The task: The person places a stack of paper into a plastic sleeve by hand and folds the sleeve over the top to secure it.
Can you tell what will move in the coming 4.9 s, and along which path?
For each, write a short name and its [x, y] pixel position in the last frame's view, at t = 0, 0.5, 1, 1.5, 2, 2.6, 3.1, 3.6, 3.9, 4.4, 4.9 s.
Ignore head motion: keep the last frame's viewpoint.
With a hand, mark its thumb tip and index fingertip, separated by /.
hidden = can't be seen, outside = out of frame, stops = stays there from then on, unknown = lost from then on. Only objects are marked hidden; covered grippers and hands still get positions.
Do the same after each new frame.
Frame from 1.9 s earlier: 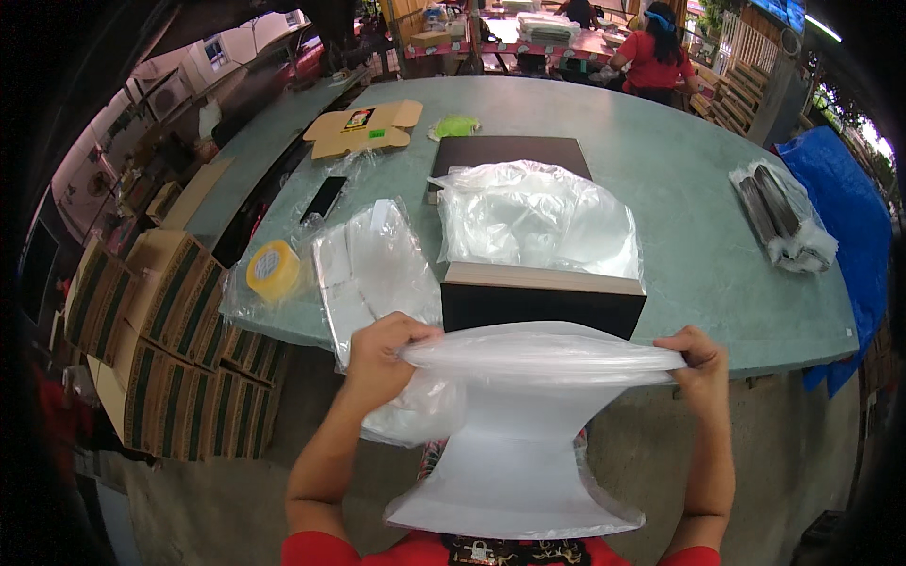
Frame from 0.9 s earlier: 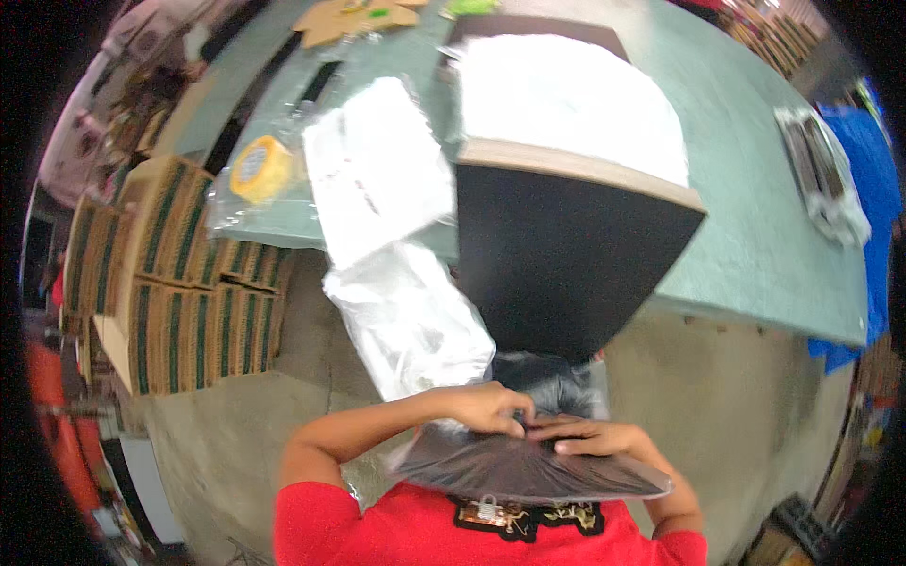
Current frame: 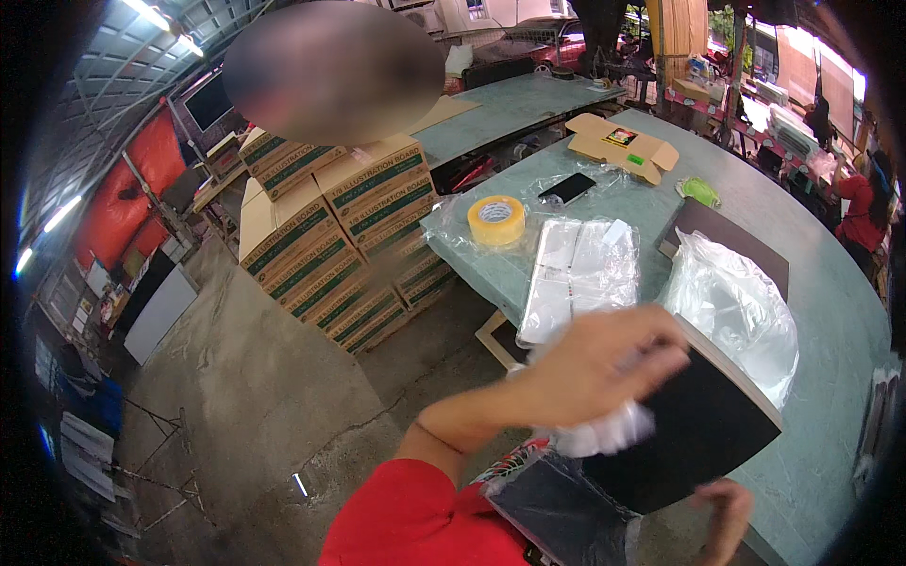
bunch of clear plastic sleeves: [602, 427] [635, 455] [640, 432] [647, 414] [589, 429] [567, 396] [598, 405] [549, 392] [587, 433] [610, 401] [607, 455]
clear plastic sleeve: hidden hidden hidden hidden [663, 476] [665, 485] [683, 431] [665, 458] [687, 445] [726, 446] [682, 526]
left hand: [674, 369]/[679, 340] [664, 450]/[675, 419] [650, 391]/[669, 382] [667, 466]/[695, 419] [595, 406]/[593, 399] [617, 449]/[617, 438] [651, 487]/[647, 477] [548, 351]/[558, 328] [634, 413]/[626, 408] [693, 479]/[680, 470] [693, 465]/[678, 466]
right hand: [724, 508]/[704, 487] [673, 465]/[706, 429] [665, 485]/[668, 470] [649, 463]/[648, 467] [719, 478]/[711, 471] [720, 478]/[704, 471] [673, 470]/[667, 459] [712, 494]/[704, 484] [731, 477]/[718, 476] [713, 482]/[729, 467] outside

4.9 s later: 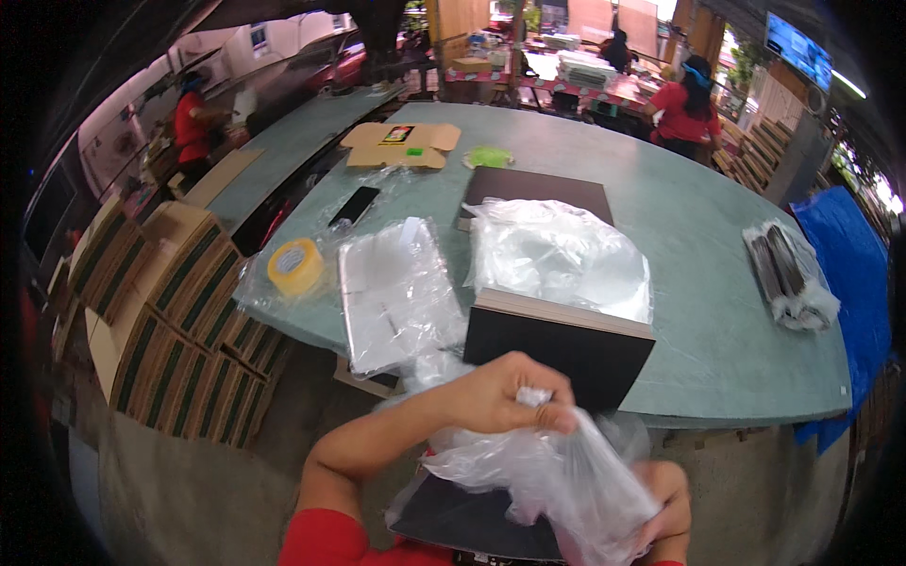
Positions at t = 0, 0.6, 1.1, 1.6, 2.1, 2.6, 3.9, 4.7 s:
bunch of clear plastic sleeves: [474, 453] [455, 390] [380, 370] [455, 418] [375, 453] [390, 471] [479, 430] [426, 375]
black and white paper board: [566, 361] [566, 361] [566, 361] [554, 401] [530, 446] [491, 527] [522, 520] [522, 520]
clear plastic sleeve: [595, 481] [602, 450] [549, 386] [559, 357] [535, 431] [491, 527] [522, 520] [522, 520]
left hand: [569, 426]/[557, 430] [533, 504]/[531, 497] [453, 418]/[455, 409] [437, 338]/[468, 290] [410, 413]/[423, 389] [434, 450]/[428, 440] [493, 411]/[496, 398] [387, 368]/[399, 354]
right hand: [625, 552]/[604, 551] [618, 469]/[609, 456] [641, 389]/[639, 381] [654, 379]/[654, 331] [641, 445]/[626, 423] [568, 467]/[571, 459] [549, 472]/[542, 455] [554, 435]/[558, 418]

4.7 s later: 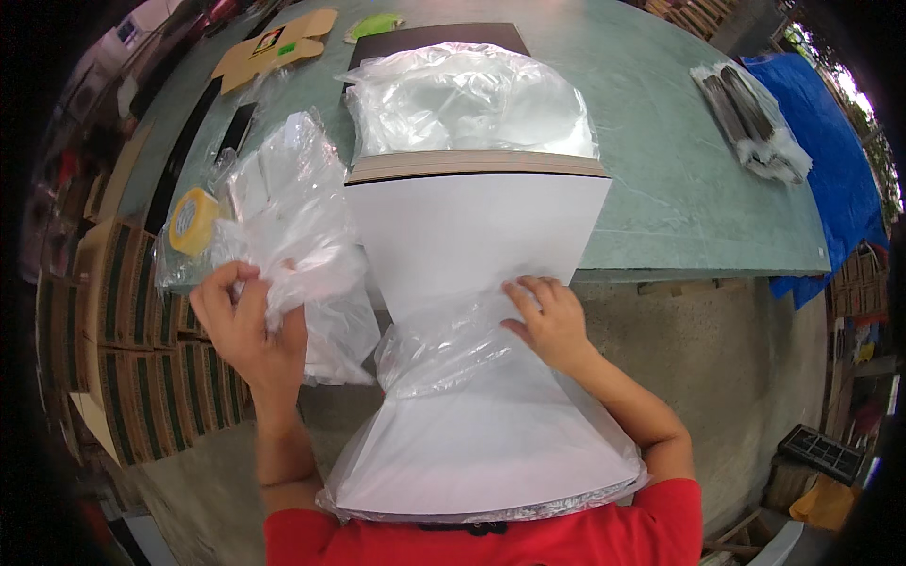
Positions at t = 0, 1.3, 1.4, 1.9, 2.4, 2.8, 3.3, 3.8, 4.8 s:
bunch of clear plastic sleeves: [311, 290] [394, 350] [394, 344] [349, 340] [313, 319] [407, 361] [376, 337] [324, 279] [301, 331]
black and white paper board: [478, 255] [478, 255] [478, 255] [478, 255] [478, 255] [478, 255] [478, 255] [478, 255] [471, 353]
clear plastic sleeve: [446, 347] [480, 323] [478, 346] [461, 329] [471, 322] [463, 349] [531, 323] [488, 300] [458, 358]
left hand: [264, 300]/[267, 278] [432, 334]/[419, 320] [504, 349]/[488, 328] [450, 317]/[444, 305] [466, 346]/[467, 314] [444, 288]/[438, 288] [426, 409]/[427, 385] [398, 379]/[396, 364] [351, 361]/[381, 322]
right hand: [512, 311]/[510, 290] [533, 310]/[537, 316] [505, 325]/[512, 331] [491, 272]/[493, 293] [518, 285]/[522, 287] [472, 391]/[480, 381] [557, 341]/[551, 313] [608, 311]/[600, 299] [622, 312]/[614, 299]

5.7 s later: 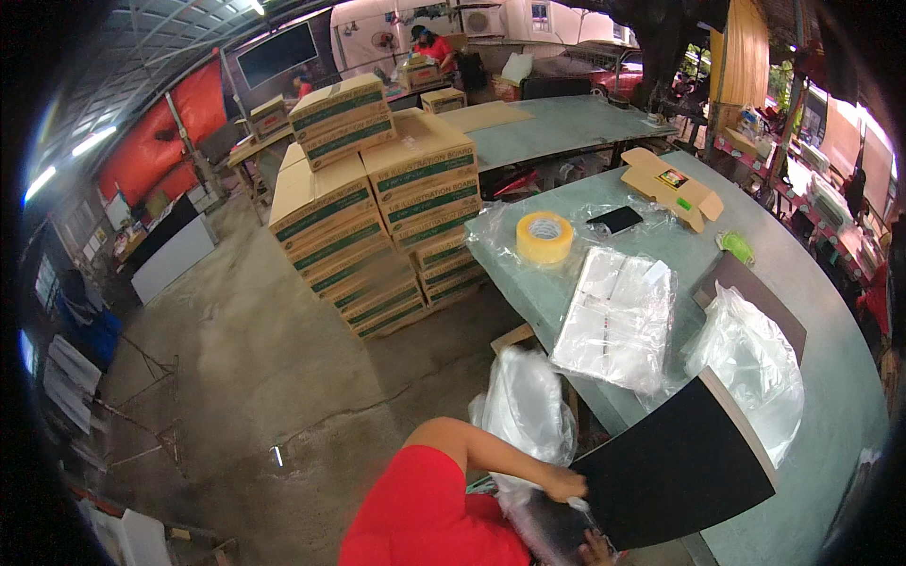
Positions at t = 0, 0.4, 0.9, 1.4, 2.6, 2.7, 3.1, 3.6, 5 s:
bunch of clear plastic sleeves: [524, 410] [637, 461] [647, 496] [649, 497] [626, 515] [635, 525] [604, 463] [557, 406] [628, 502]
black and white paper board: [559, 531] [601, 563] stops
clear plastic sleeve: [559, 531] [601, 563] stops
clear plastic sleeve: hidden hidden hidden hidden [680, 527] [677, 543] [647, 507] [665, 493] [703, 553]
left hand: [564, 505]/[573, 501] [693, 418]/[683, 416] [687, 466]/[683, 456] [702, 429]/[706, 423] [659, 517]/[650, 503] [664, 525]/[653, 515] [621, 448]/[606, 446] [554, 347]/[559, 345] [673, 487]/[668, 489]
right hand: [593, 541]/[584, 538] [663, 512]/[670, 502] unknown

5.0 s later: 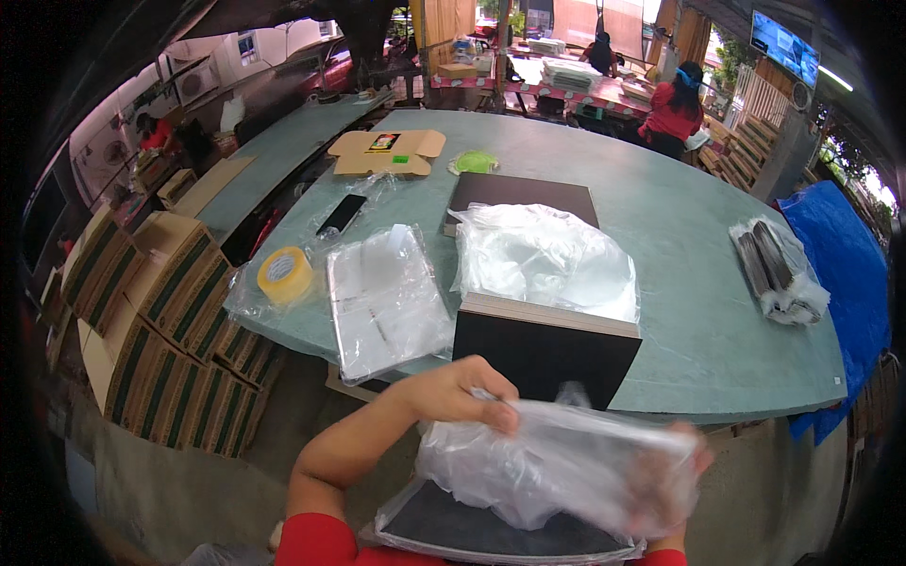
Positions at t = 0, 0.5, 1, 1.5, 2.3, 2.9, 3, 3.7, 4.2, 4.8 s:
bunch of clear plastic sleeves: [474, 467] [461, 396] [435, 430] [431, 404] [400, 475] [394, 438] [486, 450] [491, 401] [533, 404] [451, 370]
black and white paper board: [545, 368] [545, 368] [545, 368] [534, 421] [509, 500] [510, 521] stops
clear plastic sleeve: [602, 460] [587, 430] [541, 371] [555, 394] [506, 498] [510, 521] stops
clear plastic sleeve: hidden hidden hidden hidden hidden hidden hidden hidden [577, 383] [545, 410]
left hand: [508, 430]/[511, 430] [493, 472]/[499, 463] [423, 360]/[422, 348] [443, 361]/[467, 336] [451, 437]/[447, 427] [535, 452]/[535, 445] [571, 425]/[575, 417] [495, 320]/[501, 309] [503, 397]/[507, 400] [546, 434]/[533, 408]
right hand: [577, 506]/[543, 498] [618, 437]/[620, 432] [645, 385]/[649, 352] [662, 419]/[661, 395] [590, 455]/[591, 444] [535, 481]/[534, 470] [541, 440]/[541, 427] [549, 431]/[555, 425] [601, 416]/[591, 424] [572, 431]/[572, 423]

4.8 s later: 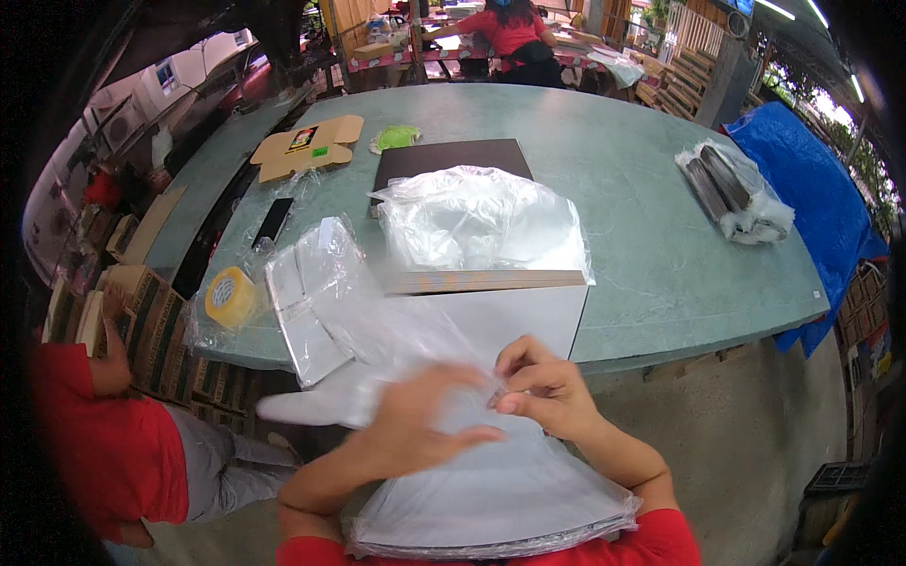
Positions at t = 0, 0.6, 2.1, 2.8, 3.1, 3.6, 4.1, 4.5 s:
bunch of clear plastic sleeves: [368, 368] [428, 454] [355, 465] [361, 433] [403, 419] [442, 396] [495, 399] [498, 409]
black and white paper board: [488, 337] [488, 337] [491, 445] [495, 516] [490, 488] [493, 497] stops
clear plastic sleeve: [474, 389] [526, 423] [489, 445] [493, 513] [490, 488] [493, 497] stops
left hand: [485, 413]/[463, 388] [459, 442]/[457, 437] [384, 440]/[405, 432] [490, 500]/[486, 493] [499, 386]/[488, 386] [420, 354]/[420, 331] [488, 404]/[478, 364] [474, 396]/[488, 365]
right hand: [509, 405]/[508, 396] [543, 427]/[506, 395] [572, 424]/[567, 416] [516, 511]/[491, 500] [482, 439]/[481, 436] [502, 450]/[483, 408] [499, 386]/[511, 390] [527, 366]/[525, 368]

